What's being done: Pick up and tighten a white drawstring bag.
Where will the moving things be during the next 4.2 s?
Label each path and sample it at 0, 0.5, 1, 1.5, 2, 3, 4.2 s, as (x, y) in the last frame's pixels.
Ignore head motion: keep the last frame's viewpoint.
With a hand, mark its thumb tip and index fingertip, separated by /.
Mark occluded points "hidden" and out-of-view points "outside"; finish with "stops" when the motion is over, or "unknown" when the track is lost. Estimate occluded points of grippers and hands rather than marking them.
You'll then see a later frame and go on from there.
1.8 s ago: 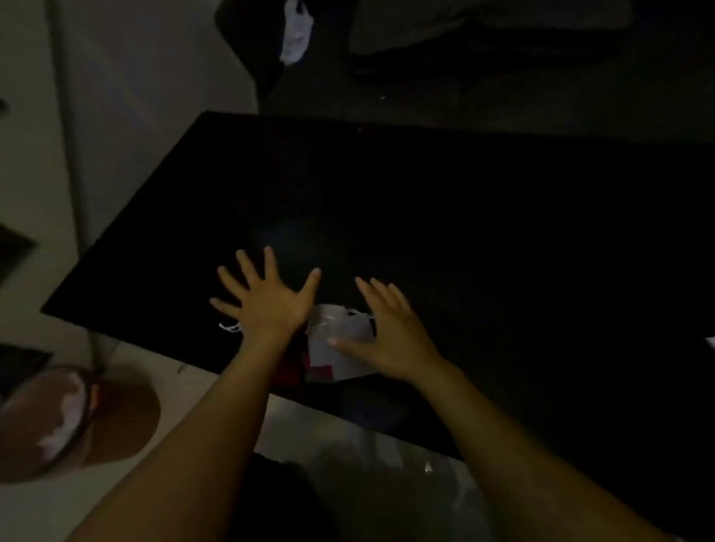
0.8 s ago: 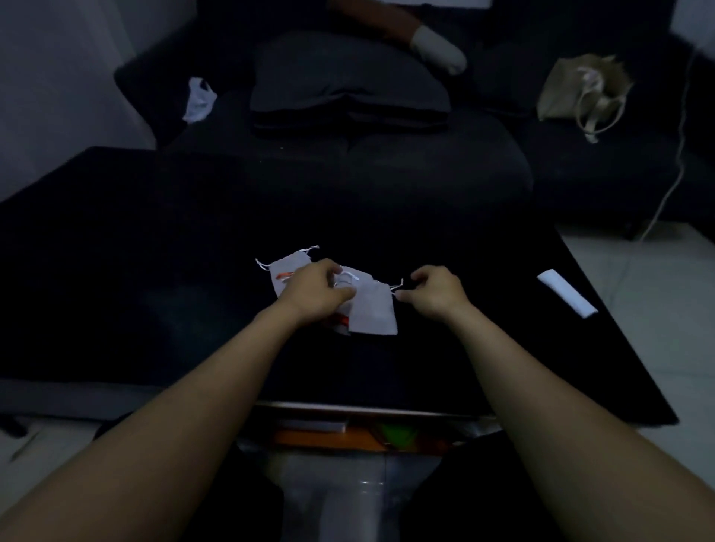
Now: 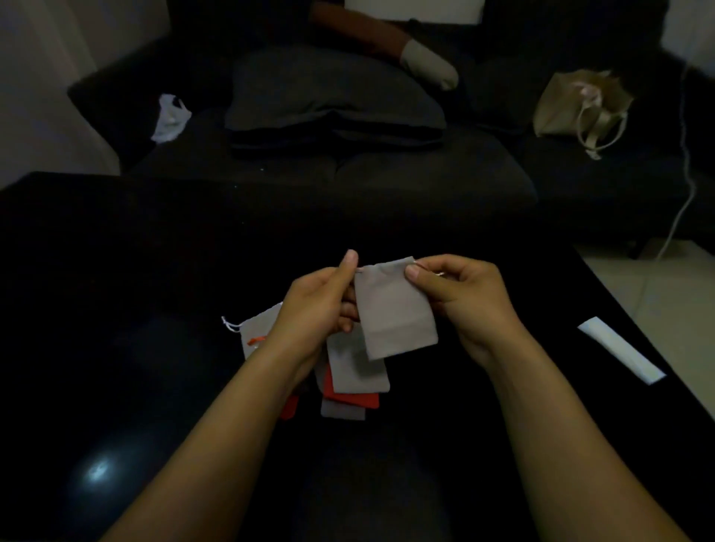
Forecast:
light grey drawstring bag: (394, 310) (373, 316) (364, 318) (352, 321) (361, 288) (354, 349) (357, 319)
left hand: (355, 252)/(371, 279) (319, 258)/(324, 286) (329, 249)/(340, 278) (313, 245)/(322, 258) (283, 236)/(291, 248) (364, 270)/(375, 295) (362, 289)/(363, 275)
right hand: (406, 270)/(404, 270) (423, 272)/(414, 279) (390, 299)/(368, 250) (387, 288)/(384, 307) (419, 234)/(432, 268) (371, 273)/(365, 264) (367, 298)/(366, 304)

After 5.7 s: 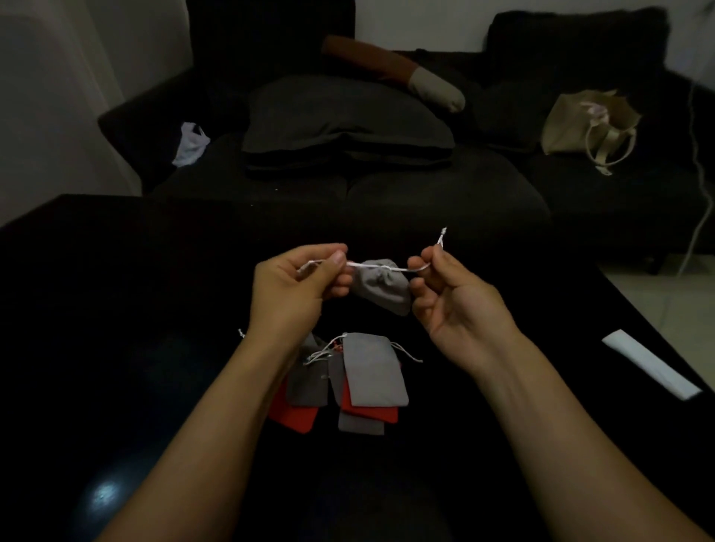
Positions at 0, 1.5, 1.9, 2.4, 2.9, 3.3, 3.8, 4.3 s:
light grey drawstring bag: (382, 286) (375, 349) (361, 348) (372, 353) (369, 377) (368, 367) (355, 342) (391, 372)
left hand: (337, 258)/(343, 247) (368, 275)/(380, 300) (359, 281)/(375, 289) (364, 305)/(372, 295) (369, 322)/(377, 323) (370, 314)/(379, 310) (354, 293)/(350, 273) (387, 318)/(383, 281)
right hand: (426, 250)/(419, 255) (382, 315)/(387, 324) (384, 314)/(381, 329) (383, 306)/(378, 309) (372, 324)/(367, 319) (378, 309)/(381, 309) (396, 311)/(388, 310) (391, 301)/(384, 297)

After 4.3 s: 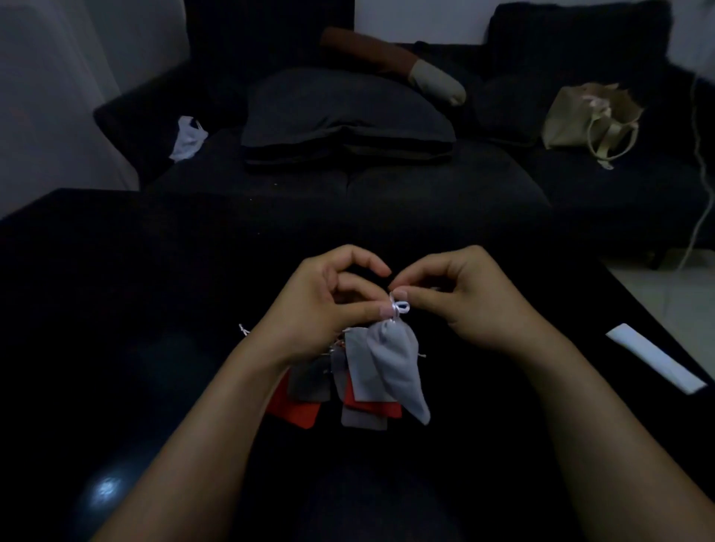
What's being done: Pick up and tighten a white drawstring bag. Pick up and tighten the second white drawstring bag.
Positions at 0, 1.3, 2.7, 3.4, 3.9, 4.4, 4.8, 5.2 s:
light grey drawstring bag: (397, 367) (390, 339) (379, 323) (436, 350) (503, 388) stops
light grey drawstring bag: (366, 371) (366, 371) (366, 371) (366, 371) (386, 373) (404, 350) (353, 319) (381, 325)
left hand: (392, 311)/(388, 274) (377, 289)/(384, 278) (364, 278)/(365, 284) (383, 296)/(376, 270) (373, 379)/(362, 312) (379, 303)/(373, 319) (339, 248)/(357, 279) (359, 255)/(364, 286)
right hand: (396, 294)/(388, 291) (389, 285)/(373, 301) (401, 272)/(397, 290) (412, 306)/(408, 303) (472, 338)/(456, 296) (388, 309)/(382, 309) (415, 270)/(408, 293) (400, 298)/(385, 279)

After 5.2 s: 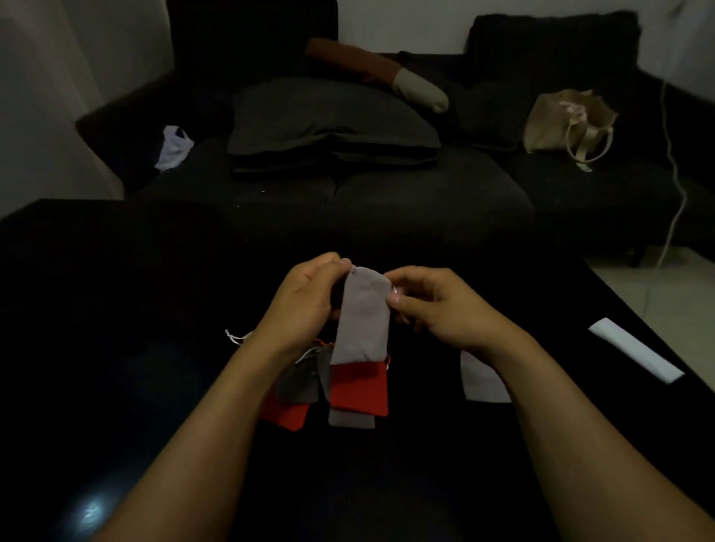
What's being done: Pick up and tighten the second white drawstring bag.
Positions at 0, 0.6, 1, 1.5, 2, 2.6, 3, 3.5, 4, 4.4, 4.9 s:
light grey drawstring bag: (363, 316) (350, 307) (365, 307) (356, 301) (367, 261) (357, 289) (359, 307) (378, 321) (359, 376) (365, 361) (354, 352)
left hand: (344, 255)/(349, 285) (325, 254)/(338, 274) (333, 258)/(341, 278) (328, 253)/(340, 276) (287, 227)/(300, 257) (271, 225)/(279, 252) (303, 224)/(332, 232) (359, 266)/(371, 271) (376, 273)/(380, 299) (375, 273)/(391, 294) (370, 289)/(375, 275)
right hand: (386, 297)/(372, 279) (405, 282)/(390, 288) (390, 296)/(387, 277) (414, 276)/(404, 294) (449, 226)/(447, 254) (450, 222)/(458, 254) (434, 218)/(435, 253) (391, 247)/(379, 236) (374, 267)/(364, 260) (391, 263)/(372, 255) (369, 306)/(365, 312)

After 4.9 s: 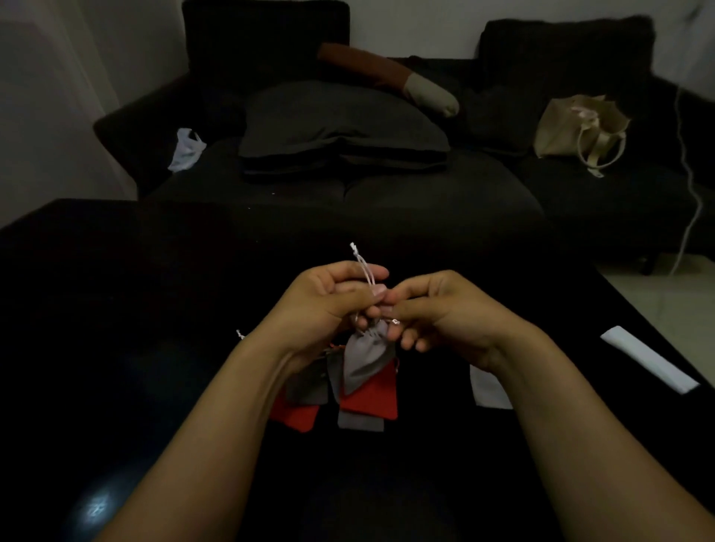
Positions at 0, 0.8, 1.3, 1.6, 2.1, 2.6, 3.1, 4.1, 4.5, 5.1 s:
light grey drawstring bag: (368, 355) (370, 343) (390, 274) (377, 314) (390, 305) (368, 344) (371, 334) (358, 372) (363, 346) (361, 342)
left hand: (382, 292)/(387, 279) (380, 272)/(391, 260) (329, 245)/(340, 233) (335, 254)/(344, 238) (385, 307)/(371, 305) (388, 298)/(388, 321) (365, 278)/(382, 283) (370, 316)/(377, 326) (371, 299)/(379, 294) (366, 295)/(368, 272)
right hand: (381, 310)/(376, 316) (395, 259)/(391, 269) (426, 242)/(415, 262) (377, 298)/(396, 316) (380, 317)/(396, 310) (384, 310)/(389, 316) (390, 286)/(382, 302) (370, 321)/(371, 320) (383, 297)/(386, 302) (392, 300)/(383, 300)

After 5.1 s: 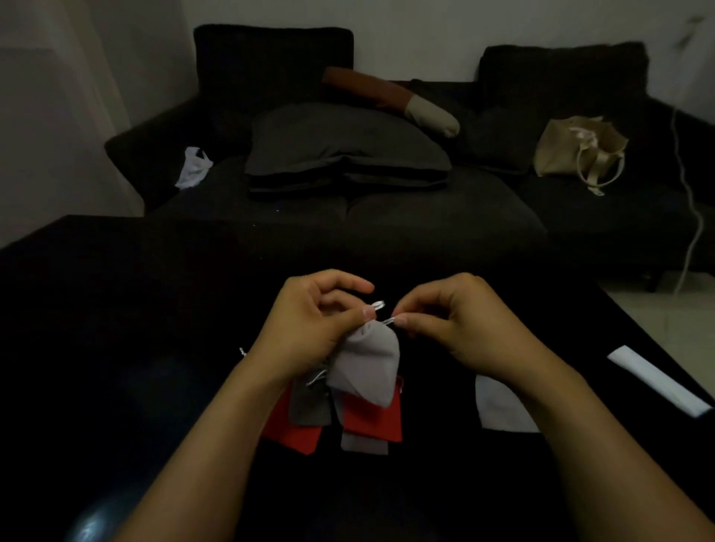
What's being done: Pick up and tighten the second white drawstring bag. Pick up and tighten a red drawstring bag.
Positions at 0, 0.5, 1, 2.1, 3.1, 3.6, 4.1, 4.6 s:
light grey drawstring bag: (365, 362) (411, 392) (401, 336) (393, 346) (403, 346) (403, 337) (449, 374) (467, 411)
left hand: (371, 315)/(373, 292) (394, 336)/(399, 298) (376, 294)/(385, 292) (378, 305)/(386, 295) (380, 303)/(394, 293) (366, 290)/(373, 292) (384, 333)/(367, 308) (363, 385)/(357, 366)
right hand: (396, 320)/(388, 320) (396, 323)/(391, 321) (392, 305)/(382, 308) (389, 307)/(370, 322) (391, 297)/(390, 305) (413, 297)/(414, 314) (435, 341)/(446, 346) (391, 388)/(386, 380)

